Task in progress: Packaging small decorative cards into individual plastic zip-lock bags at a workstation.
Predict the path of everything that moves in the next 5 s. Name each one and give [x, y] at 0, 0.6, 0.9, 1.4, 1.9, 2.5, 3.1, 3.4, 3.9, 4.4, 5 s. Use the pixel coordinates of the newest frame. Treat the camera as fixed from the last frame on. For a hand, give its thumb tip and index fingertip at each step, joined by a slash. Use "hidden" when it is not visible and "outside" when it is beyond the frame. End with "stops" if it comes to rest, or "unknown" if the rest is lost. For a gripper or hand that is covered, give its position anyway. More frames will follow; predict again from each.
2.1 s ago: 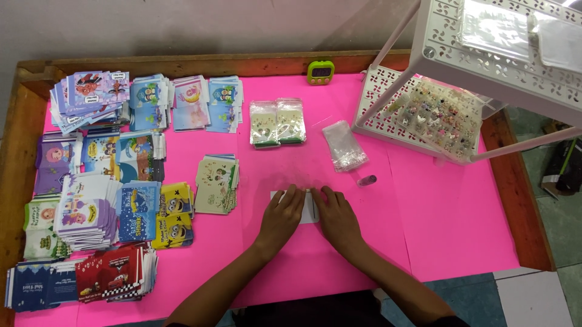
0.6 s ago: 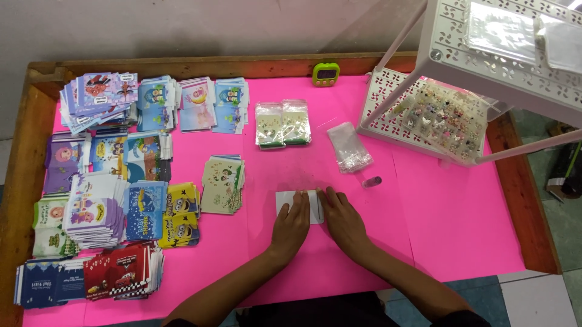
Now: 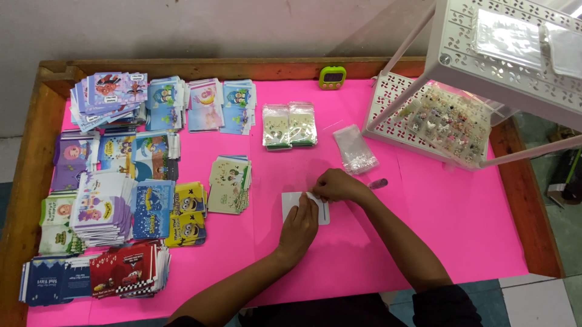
pale green illustrated card envelope with white inside: [306, 208] [306, 208] [306, 207] [306, 208] [306, 207] [310, 203] [315, 173] [333, 177] [328, 176] [321, 167] [327, 174]
left hand: [308, 208]/[309, 201] [308, 208]/[310, 197] [306, 209]/[309, 198] [308, 208]/[307, 203] [306, 208]/[310, 195] [312, 198]/[314, 184] [319, 202]/[314, 193] [314, 194]/[312, 193] [307, 192]/[305, 192] [305, 190]/[303, 192] [308, 194]/[306, 196]
right hand: [314, 192]/[320, 198] [323, 192]/[328, 198] [332, 192]/[337, 197] [316, 193]/[321, 199] [325, 189]/[329, 187] [328, 204]/[328, 195] [321, 191]/[324, 186] [311, 190]/[314, 195] [322, 185]/[317, 193] [317, 189]/[317, 189] [318, 190]/[320, 199]

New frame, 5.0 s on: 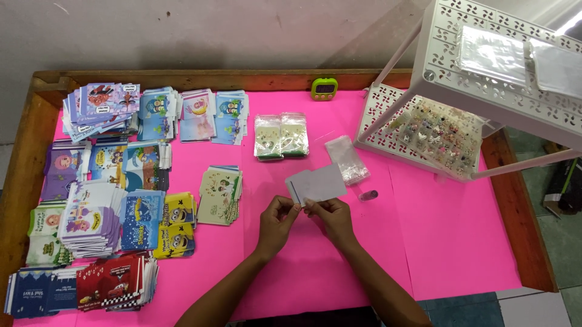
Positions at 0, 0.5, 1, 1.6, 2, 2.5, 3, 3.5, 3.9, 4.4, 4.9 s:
pale green illustrated card envelope with white inside: [316, 185] [311, 183] [310, 186] [310, 193] [308, 193] [301, 189] [302, 192] [304, 197] stops
right hand: [306, 202]/[309, 210] [352, 187]/[332, 188] [337, 190]/[325, 189] [313, 199]/[315, 201] [308, 200]/[314, 202] [307, 206]/[309, 201] [306, 204]/[308, 202] [304, 204]/[307, 201] [311, 203]/[315, 206] [311, 199]/[316, 205] [320, 194]/[319, 194]

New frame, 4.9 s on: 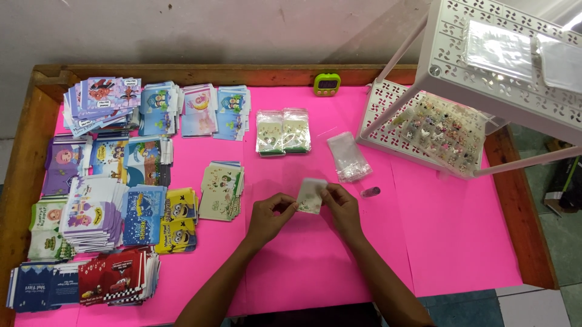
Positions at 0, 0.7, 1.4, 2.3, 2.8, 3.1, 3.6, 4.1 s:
pale green illustrated card envelope with white inside: [311, 195] [298, 216] [295, 220] [306, 214] [299, 218] [292, 206] [301, 204] [295, 204]
left hand: [295, 205]/[297, 204] [296, 204]/[294, 202] [289, 201]/[289, 202] [293, 204]/[294, 200] [292, 199]/[292, 200] [278, 190]/[277, 193] [287, 195]/[280, 188] [284, 207]/[287, 194]
right hand: [323, 190]/[321, 191] [299, 206]/[294, 207] [297, 208]/[294, 212] [311, 202]/[303, 202] [302, 206]/[297, 206] [311, 205]/[307, 203] [309, 200]/[310, 191] [295, 214]/[299, 223]

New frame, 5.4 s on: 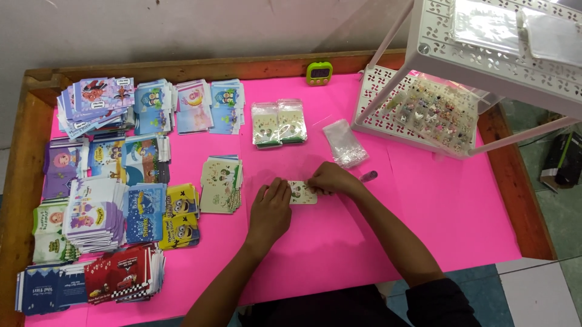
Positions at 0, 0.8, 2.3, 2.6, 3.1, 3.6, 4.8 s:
pale green illustrated card envelope with white inside: [301, 193] [301, 192] [290, 190] [296, 184] [301, 182] [301, 182] [312, 174]
small clear plastic bag: hidden hidden hidden hidden [345, 143] [314, 162] [268, 174]
left hand: [285, 203]/[288, 187] [294, 200]/[289, 185] [280, 181]/[282, 175] [281, 182]/[279, 169] [296, 191]/[296, 183] [298, 188]/[292, 171] [275, 175]/[270, 164]
right hand: [308, 184]/[314, 192] [318, 184]/[322, 194] [305, 192]/[306, 194] [318, 178]/[315, 179] [325, 168]/[335, 154] [314, 181]/[317, 162] [321, 177]/[325, 166]

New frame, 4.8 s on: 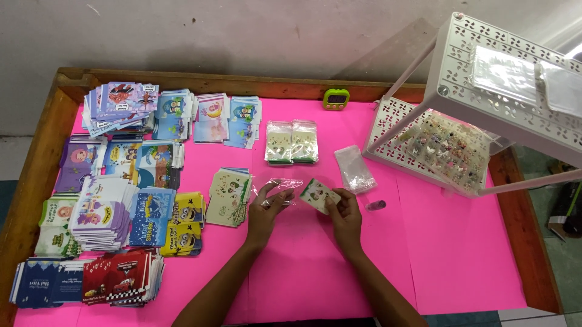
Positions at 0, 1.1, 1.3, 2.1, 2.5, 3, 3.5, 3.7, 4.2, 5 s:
pale green illustrated card envelope with white inside: [320, 196] [306, 207] [305, 205] [298, 204] [305, 197] stops
small clear plastic bag: [276, 192] [288, 195] [286, 194] [294, 200] [306, 198] [310, 203] [312, 203] [311, 203] [311, 201] [305, 194]
left hand: [283, 194]/[280, 182] [294, 202]/[291, 186] [295, 202]/[293, 186] [301, 207]/[295, 191] [295, 204]/[294, 204] [300, 209]/[298, 208] [301, 210]/[300, 208] [296, 208]/[295, 206] [298, 208]/[295, 201] [310, 217]/[301, 209]
right hand: [329, 200]/[333, 190] [311, 210]/[317, 202] [312, 210]/[317, 198] [313, 215]/[314, 210] [318, 209]/[320, 207] [316, 211]/[319, 203] [317, 210]/[319, 204] [315, 211]/[318, 206] [318, 211]/[320, 209] [314, 210]/[313, 206]

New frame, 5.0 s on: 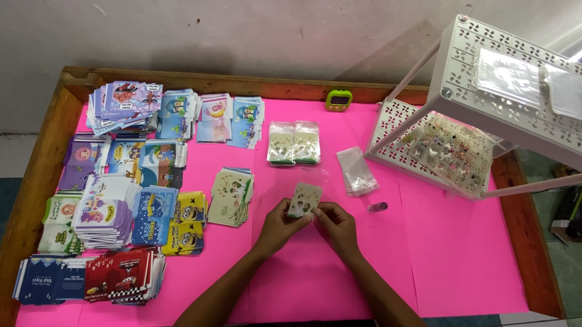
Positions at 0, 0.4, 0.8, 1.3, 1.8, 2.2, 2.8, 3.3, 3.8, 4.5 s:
pale green illustrated card envelope with white inside: [305, 201] [311, 203] [309, 204] [304, 214] [307, 200] [305, 201] [308, 150] [304, 147] stops
small clear plastic bag: [306, 194] [311, 197] [310, 196] [303, 208] [306, 194] [305, 193] [308, 145] [304, 143] stops
left hand: [311, 217]/[302, 209] [298, 209]/[299, 204] [297, 209]/[297, 206] [300, 206]/[295, 199] [296, 204]/[295, 197] [294, 203]/[293, 199] [282, 196]/[284, 189] [283, 198]/[286, 193] [283, 198]/[286, 193] [255, 184]/[252, 179]
right hand: [315, 210]/[314, 206] [320, 208]/[321, 206] [319, 209]/[320, 208] [315, 215]/[314, 213] [316, 209]/[316, 209] [314, 211]/[314, 210] [317, 166]/[323, 159] [308, 161]/[321, 151] [299, 162]/[301, 148] [309, 190]/[306, 177]

